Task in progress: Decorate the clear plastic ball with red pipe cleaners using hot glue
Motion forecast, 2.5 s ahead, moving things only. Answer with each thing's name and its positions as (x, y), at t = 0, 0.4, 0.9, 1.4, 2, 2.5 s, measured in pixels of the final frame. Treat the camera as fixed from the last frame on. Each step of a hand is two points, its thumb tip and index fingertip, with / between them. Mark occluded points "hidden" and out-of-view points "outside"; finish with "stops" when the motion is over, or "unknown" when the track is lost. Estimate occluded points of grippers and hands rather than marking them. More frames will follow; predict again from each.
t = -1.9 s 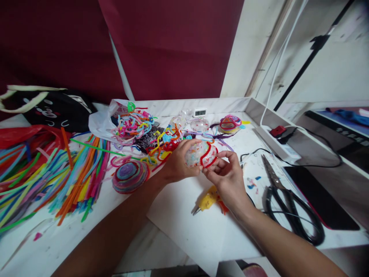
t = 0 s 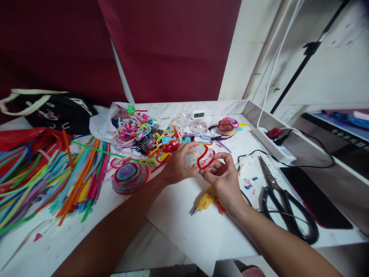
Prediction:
clear plastic ball with red pipe cleaner trim: (199, 158) (197, 154) stops
left hand: (196, 170)/(199, 145) (192, 166)/(197, 141) stops
right hand: (201, 171)/(215, 159) (199, 170)/(214, 160) (195, 164)/(212, 157) stops

